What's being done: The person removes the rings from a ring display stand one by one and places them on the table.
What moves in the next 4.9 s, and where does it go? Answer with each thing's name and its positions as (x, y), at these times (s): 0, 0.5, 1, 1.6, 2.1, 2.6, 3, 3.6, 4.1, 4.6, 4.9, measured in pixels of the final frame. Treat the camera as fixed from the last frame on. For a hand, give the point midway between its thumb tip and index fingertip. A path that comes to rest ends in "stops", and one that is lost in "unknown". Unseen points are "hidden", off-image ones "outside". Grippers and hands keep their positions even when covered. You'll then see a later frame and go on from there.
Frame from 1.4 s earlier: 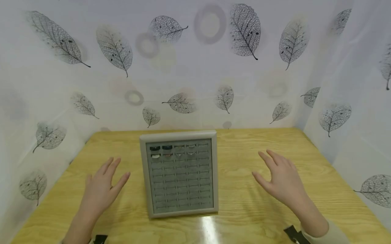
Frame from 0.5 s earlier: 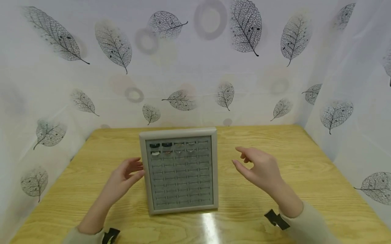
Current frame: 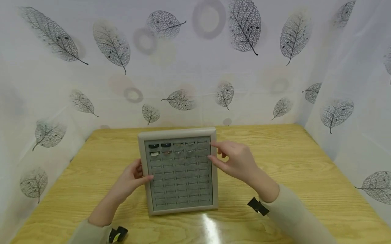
silver band ring: (190, 143) (190, 143) (190, 143) (190, 143) (191, 143) (191, 143) (197, 142) (225, 143) (231, 151) (228, 159) (228, 163)
right hand: (209, 151) (196, 148) (191, 146) (190, 146) (191, 144) (193, 142) (200, 142) (227, 146) (232, 153) (229, 161) (229, 164)

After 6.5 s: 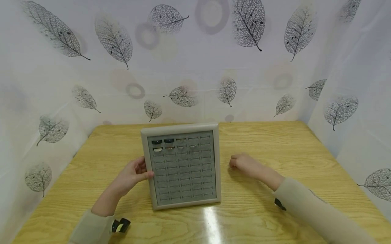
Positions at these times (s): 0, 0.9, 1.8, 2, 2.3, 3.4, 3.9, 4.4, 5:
thin silver ring: (193, 146) (193, 146) (192, 146) (192, 146) (192, 147) (238, 154) (243, 162) (243, 166) (243, 166)
right hand: (231, 169) (215, 151) (192, 147) (194, 147) (195, 148) (240, 157) (245, 165) (244, 170) (246, 169)

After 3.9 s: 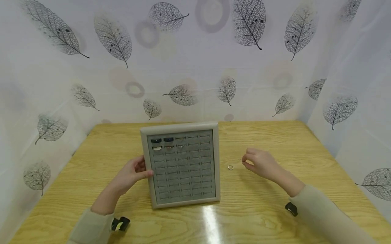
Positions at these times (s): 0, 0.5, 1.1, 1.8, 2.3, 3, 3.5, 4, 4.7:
right hand: (244, 164) (244, 169) (246, 168) (245, 167) (242, 158) (233, 154) (215, 150) (198, 147) (179, 140)

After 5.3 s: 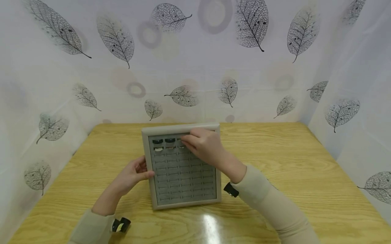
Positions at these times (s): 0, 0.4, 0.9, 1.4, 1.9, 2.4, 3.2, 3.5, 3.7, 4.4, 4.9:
thin gold ring: (181, 140) (181, 140) (185, 142) (200, 152) (221, 157) (234, 163) (234, 180) stops
right hand: (181, 141) (182, 141) (186, 143) (201, 153) (222, 161) (235, 167) (236, 184) (237, 186) stops

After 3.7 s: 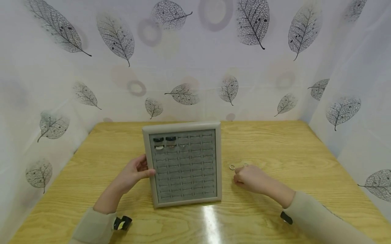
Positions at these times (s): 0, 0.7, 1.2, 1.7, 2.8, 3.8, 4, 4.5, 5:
right hand: (239, 185) (239, 184) (239, 184) (237, 184) (233, 170) (211, 161) (205, 159) (190, 153) (184, 148)

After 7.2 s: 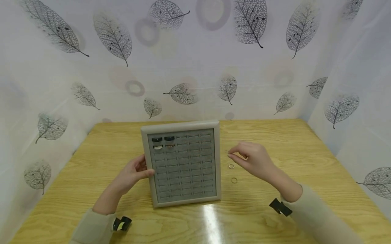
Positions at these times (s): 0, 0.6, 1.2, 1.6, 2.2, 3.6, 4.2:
silver ring with small stone: (227, 153) (243, 161) (246, 170) (247, 175) (248, 177) stops
right hand: (229, 156) (243, 162) (246, 172) (249, 176) (250, 179) (248, 170) (234, 164)

